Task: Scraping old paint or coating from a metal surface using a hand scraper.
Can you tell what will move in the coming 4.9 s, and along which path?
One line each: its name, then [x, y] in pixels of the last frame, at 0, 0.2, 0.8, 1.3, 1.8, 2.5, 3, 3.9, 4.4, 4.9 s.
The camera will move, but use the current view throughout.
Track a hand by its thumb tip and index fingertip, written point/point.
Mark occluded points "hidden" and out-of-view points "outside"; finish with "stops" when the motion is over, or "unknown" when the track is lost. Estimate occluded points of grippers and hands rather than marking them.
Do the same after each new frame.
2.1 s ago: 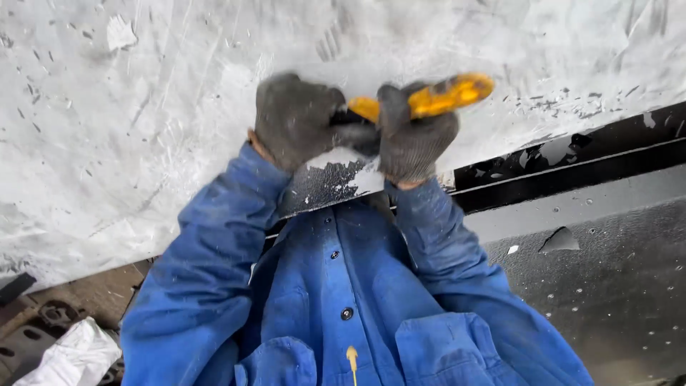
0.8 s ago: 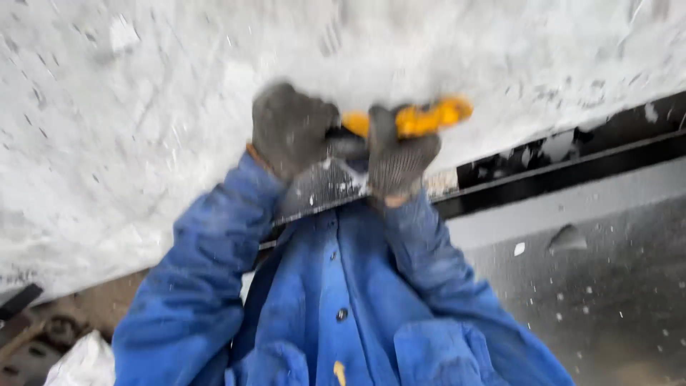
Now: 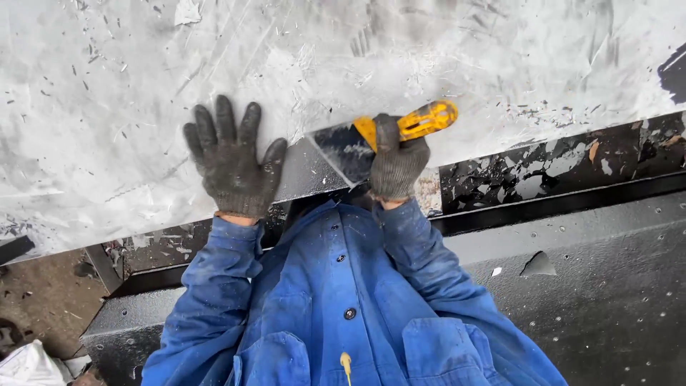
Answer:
yellow-handled scraper: [370, 136] [446, 130] [396, 168] [369, 128] [375, 134] [396, 86] [375, 89] [367, 91] [363, 92] [351, 90]
left hand: [286, 135]/[258, 105] [187, 146]/[144, 123] [159, 160]/[133, 151] [211, 185]/[194, 176] [399, 187]/[374, 157] [424, 80]/[404, 43] [398, 87]/[383, 39] [392, 68]/[366, 48] [380, 69]/[368, 54] [372, 61]/[344, 43]
right hand: [385, 112]/[387, 118] [462, 116]/[466, 108] [385, 176]/[399, 144] [371, 112]/[383, 85] [402, 141]/[395, 115] [419, 88]/[410, 78] [408, 77]/[393, 73] [403, 84]/[382, 78] [393, 89]/[376, 85] [383, 89]/[366, 81]

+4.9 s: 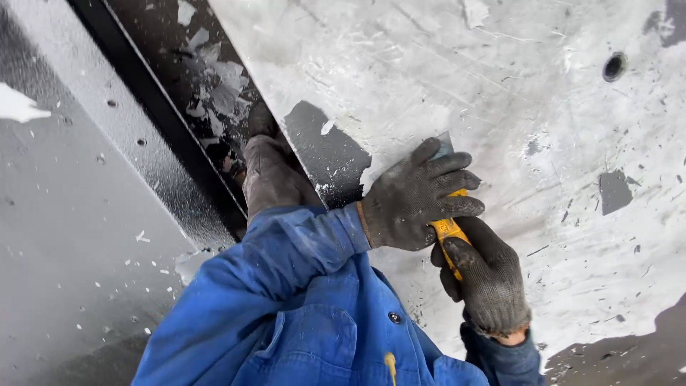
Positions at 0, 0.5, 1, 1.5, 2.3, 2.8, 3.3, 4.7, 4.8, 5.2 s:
yellow-handled scraper: [436, 207] [437, 211] [430, 194] [434, 194] [431, 185] [439, 186] [448, 200] [436, 227] [411, 202] [414, 210]
left hand: [465, 221]/[485, 202] [462, 223]/[474, 211] [460, 199]/[489, 182] [455, 204]/[484, 190] [457, 177]/[474, 158] [460, 203]/[493, 177] [473, 204]/[484, 191] [467, 227]/[481, 212] [451, 218]/[459, 208] [451, 218]/[457, 208]
right hand: [449, 242]/[442, 215] [449, 243]/[442, 220] [449, 220]/[451, 201] [458, 223]/[460, 205] [455, 212]/[455, 195] [462, 211]/[460, 193] [462, 234]/[463, 207] [445, 252]/[447, 225] [431, 247]/[432, 221] [428, 241]/[431, 219]

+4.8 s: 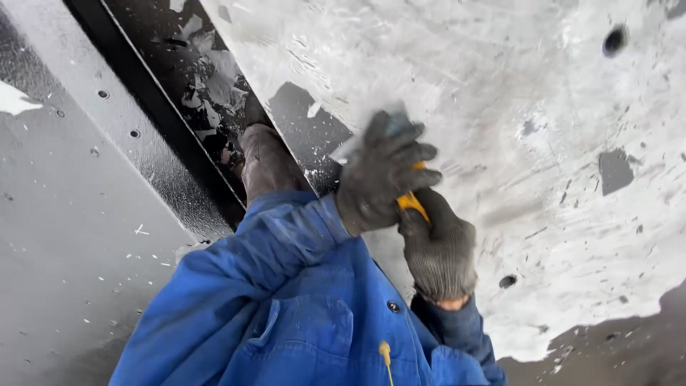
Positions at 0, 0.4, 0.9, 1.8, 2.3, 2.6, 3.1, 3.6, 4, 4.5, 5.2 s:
yellow-handled scraper: [397, 184] [400, 192] [392, 185] [414, 192] [407, 186] [378, 170] [417, 196] [398, 193] [402, 217] [404, 206] [404, 215]
left hand: [437, 199]/[445, 187] [437, 198]/[441, 187] [426, 202]/[449, 175] [449, 205]/[451, 189] [437, 199]/[445, 185] [377, 99]/[411, 122] [442, 207]/[459, 185] [418, 211]/[432, 203] [425, 227]/[450, 207] [397, 203]/[411, 172] [401, 199]/[414, 181]
right hand: [418, 229]/[419, 203] [414, 223]/[417, 200] [409, 224]/[412, 196] [425, 225]/[429, 204] [423, 222]/[421, 203] [402, 201]/[402, 185] [425, 231]/[424, 205] [408, 236]/[395, 207] [409, 246]/[397, 215] [409, 243]/[401, 208] [400, 250]/[392, 221]

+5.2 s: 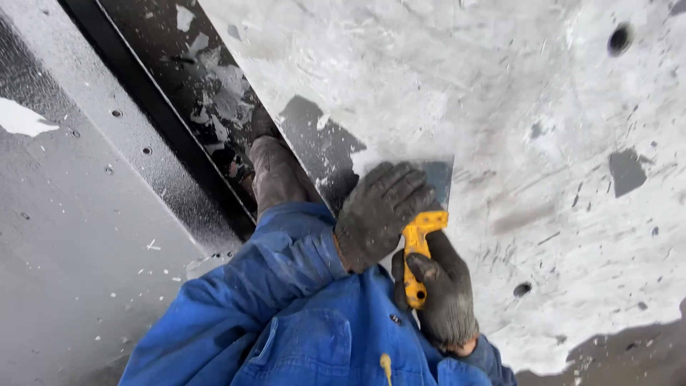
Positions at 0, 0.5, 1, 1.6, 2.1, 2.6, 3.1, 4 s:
yellow-handled scraper: [418, 221] [409, 201] [403, 188] [418, 194] [427, 197] [424, 201] [426, 213] [418, 211]
left hand: [415, 204]/[429, 186] [411, 193]/[420, 171] [414, 190]/[419, 169] [421, 193]/[432, 169] [422, 197]/[435, 173] [413, 189]/[438, 170] [408, 199]/[444, 171] [432, 236]/[436, 182]
right hand: [413, 255]/[405, 226] [408, 242]/[397, 214] [403, 238]/[393, 210] [419, 241]/[409, 209] [431, 243]/[418, 214] [426, 231]/[434, 202] [435, 241]/[434, 210] [402, 237]/[400, 209]

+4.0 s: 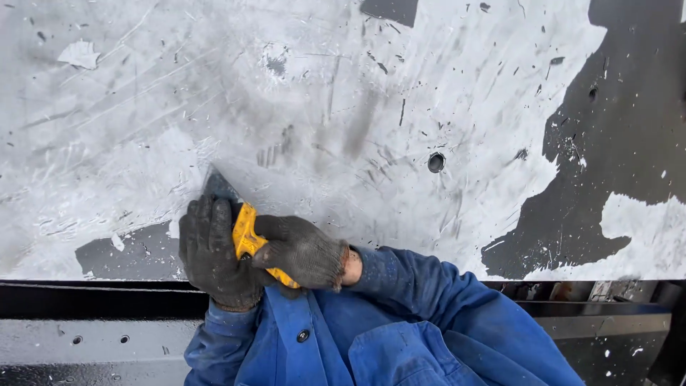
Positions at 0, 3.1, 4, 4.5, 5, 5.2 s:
yellow-handled scraper: [242, 231] [286, 302] [315, 303] [320, 295] [433, 201] [435, 210]
left hand: [260, 242]/[220, 201] [53, 213]/[20, 174] [57, 216]/[19, 178] unknown
right hand: [255, 260]/[249, 232] [272, 320]/[281, 302] [307, 267]/[300, 269] [310, 256]/[306, 259] [443, 169]/[422, 163] [450, 186]/[434, 172]

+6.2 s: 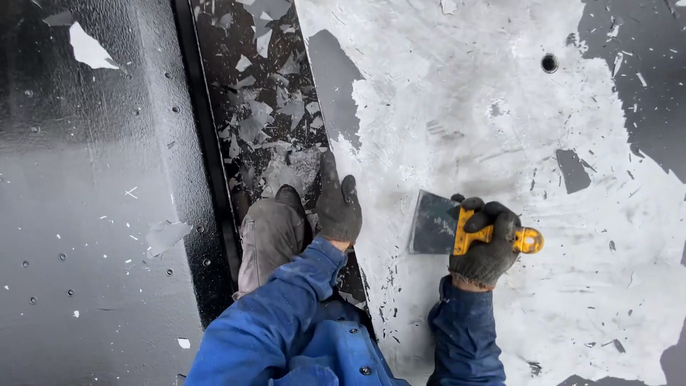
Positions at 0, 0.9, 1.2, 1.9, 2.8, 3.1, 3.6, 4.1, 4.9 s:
yellow-handled scraper: [465, 229] [411, 29] [409, 36] [379, 41] [422, 34] [426, 40] [434, 33] [411, 33] [398, 20]
left hand: [350, 171]/[324, 147] [319, 23]/[289, 7] [317, 17]/[291, 8] [311, 22]/[288, 16] [312, 21]/[302, 30] [313, 21]/[313, 33] [316, 29]/[314, 34] [312, 24]/[306, 32] [308, 16]/[314, 37]
right hand: [511, 217]/[493, 204] outside/[433, 7] [437, 9]/[428, 21] [413, 6]/[405, 16] [423, 8]/[419, 11] [440, 10]/[433, 15] [437, 2]/[429, 7] [432, 9]/[421, 19] outside

